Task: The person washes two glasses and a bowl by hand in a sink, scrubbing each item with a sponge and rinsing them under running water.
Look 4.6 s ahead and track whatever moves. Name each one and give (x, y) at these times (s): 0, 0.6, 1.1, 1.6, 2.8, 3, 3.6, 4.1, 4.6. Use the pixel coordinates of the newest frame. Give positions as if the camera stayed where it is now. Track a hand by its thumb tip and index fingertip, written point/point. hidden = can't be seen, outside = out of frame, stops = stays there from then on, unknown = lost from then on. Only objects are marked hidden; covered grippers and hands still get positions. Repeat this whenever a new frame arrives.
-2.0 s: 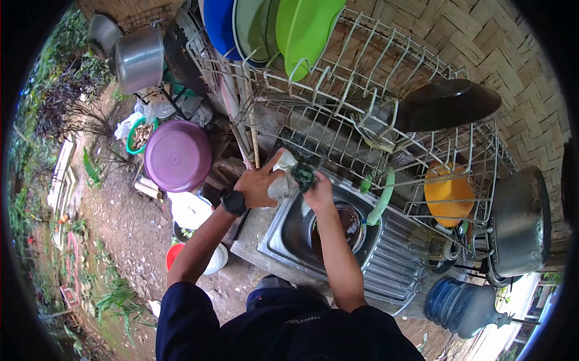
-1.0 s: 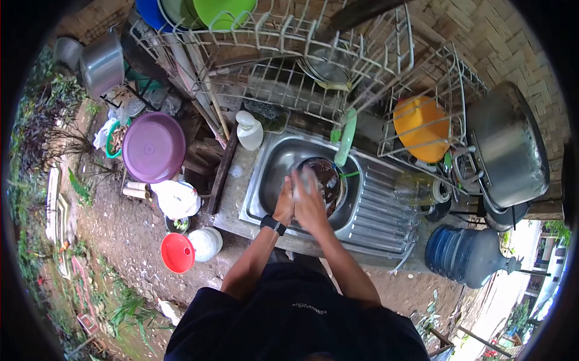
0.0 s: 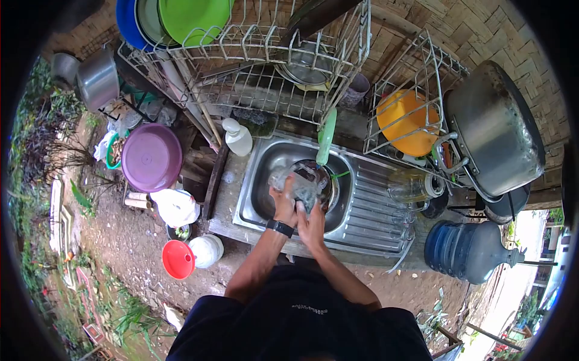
clear drinking glass: (289, 183) (297, 193) (310, 205) (314, 186) (297, 191) (291, 196) (293, 212) (285, 207) (282, 197)
dark green scrubbing sponge: (306, 198) (308, 204) (319, 186) (304, 190) (296, 218) (317, 215) (312, 205) (309, 196) (324, 207)
left hand: (292, 180)/(285, 178) (295, 184)/(286, 181) (306, 196)/(307, 194) (298, 198)/(312, 196) (288, 189)/(302, 189) (290, 197)/(299, 195) (292, 222)/(295, 200) (289, 220)/(283, 201) (272, 190)/(282, 189)
right hand: (301, 202)/(308, 193) (320, 189)/(307, 187) (313, 185)/(315, 184) (303, 200)/(304, 186) (300, 223)/(298, 210) (316, 220)/(314, 208) (285, 241)/(284, 211) (297, 197)/(304, 191) (316, 208)/(324, 205)

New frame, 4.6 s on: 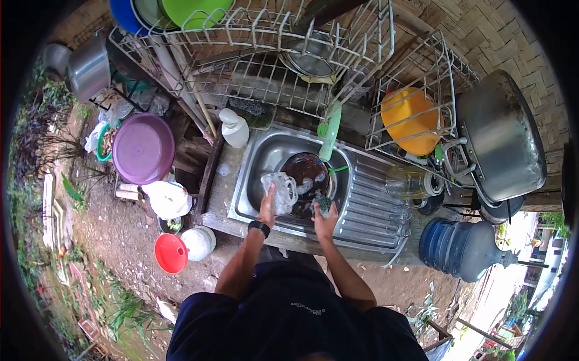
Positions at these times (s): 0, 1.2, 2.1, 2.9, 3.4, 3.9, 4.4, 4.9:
clear drinking glass: (280, 192) (218, 199) (299, 179) (294, 157) (320, 172) (303, 153) (309, 163) (307, 171)
dark green scrubbing sponge: (323, 203) (231, 160) stops
left hand: (270, 185)/(280, 183) (199, 197)/(214, 187) (292, 169)/(295, 169) (298, 157)/(290, 155) (321, 148)/(324, 156) (308, 154)/(312, 154) (306, 152)/(319, 156) (293, 157)/(311, 160)
right hand: (315, 204)/(323, 200) (238, 171)/(235, 156) (300, 152)/(304, 142) (296, 146)/(298, 145) (325, 160)/(323, 155) (308, 159)/(308, 144) (322, 158)/(314, 157) (304, 157)/(312, 149)

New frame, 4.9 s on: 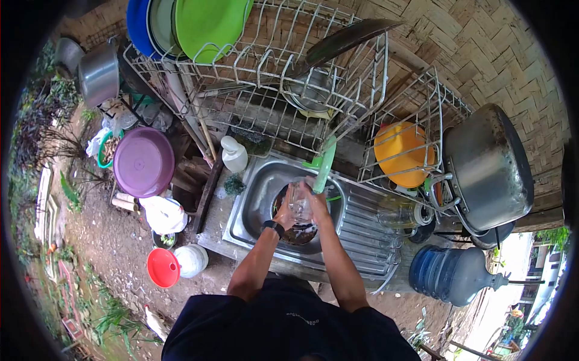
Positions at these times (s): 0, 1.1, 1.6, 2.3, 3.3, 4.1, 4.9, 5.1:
clear drinking glass: (301, 200) (301, 195) (302, 194) (288, 189) (298, 197) (303, 198) (295, 189) (303, 195)
left hand: (288, 186)/(306, 190) (288, 182)/(301, 184) (294, 182)/(304, 185) (301, 189)/(282, 186) (296, 189)/(297, 191) (294, 185)/(302, 189) (292, 181)/(299, 184) (291, 179)/(298, 182)
right hand: (299, 187)/(307, 179) (299, 213)/(306, 193) (295, 203)/(299, 199) (314, 191)/(304, 194) (307, 197)/(307, 202) (303, 217)/(297, 207) (297, 192)/(292, 186) (314, 201)/(313, 191)

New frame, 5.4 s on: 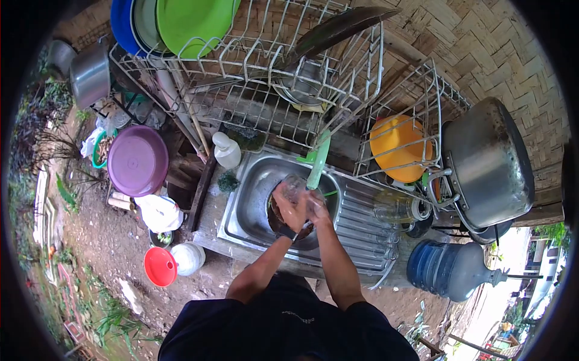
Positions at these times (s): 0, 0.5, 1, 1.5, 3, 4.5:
clear drinking glass: (297, 192) (302, 190) (299, 204) (306, 210) (386, 227) (384, 227)
left hand: (305, 192)/(283, 183) (301, 199)/(293, 184) (294, 189)/(293, 194) (304, 197)/(300, 191) (370, 242)/(372, 237) (254, 218)/(253, 216)
right hand: (308, 192)/(304, 190) (306, 193)/(307, 184) (305, 187)/(306, 186) (309, 195)/(302, 198) (382, 230)/(396, 222) (237, 195)/(238, 183)

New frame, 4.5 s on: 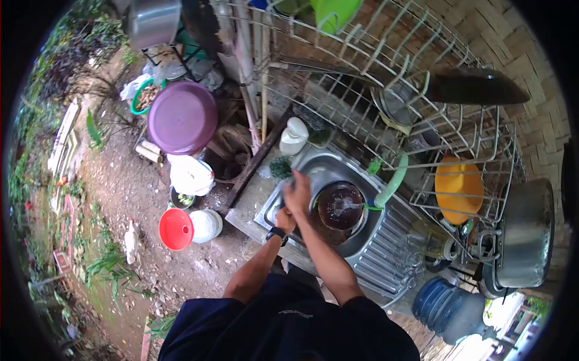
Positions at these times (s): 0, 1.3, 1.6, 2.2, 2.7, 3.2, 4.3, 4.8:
dark green scrubbing sponge: (280, 167) (319, 213) (340, 209) (309, 227) (312, 227) (346, 227) (351, 223) (318, 200)
shallow dark brown bowl: (341, 207) (328, 215) (326, 221) (324, 211) (318, 211) (321, 215) (330, 212) (326, 225)
left hand: (297, 211)/(295, 209) (312, 214)/(309, 202) (309, 210)/(311, 209) (296, 199)/(306, 200) (293, 195)/(298, 204) (299, 194)/(297, 200) (317, 229)/(325, 228) (313, 216)/(307, 222)
right hand: (291, 186)/(296, 174) (322, 218)/(329, 204) (335, 222)/(341, 208) (309, 240)/(305, 228) (314, 239)/(316, 220) (342, 235)/(344, 226) (353, 232)/(358, 220) (339, 222)/(329, 214)

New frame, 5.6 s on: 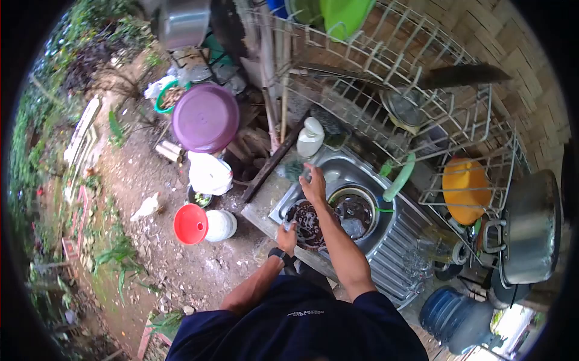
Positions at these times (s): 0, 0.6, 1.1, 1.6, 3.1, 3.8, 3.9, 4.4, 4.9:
shallow dark brown bowl: (309, 224) (341, 215) (358, 209) (367, 212) (354, 196) (365, 209) (366, 203) (352, 196) (355, 206)
left hand: (293, 222)/(291, 219) (323, 205)/(322, 203) (336, 196)/(340, 198) (363, 197)/(359, 187) (330, 181)/(335, 194) (361, 188)/(354, 180) (356, 190)/(351, 189) (339, 190)/(337, 190) (355, 188)/(350, 184)
right hand: (304, 178)/(309, 166) (368, 182)/(369, 169) (344, 209)/(350, 192) (382, 211)/(391, 205) (354, 217)/(358, 200) (382, 214)/(387, 209) (381, 210)/(387, 206) (345, 202)/(347, 190) (368, 185)/(373, 194)

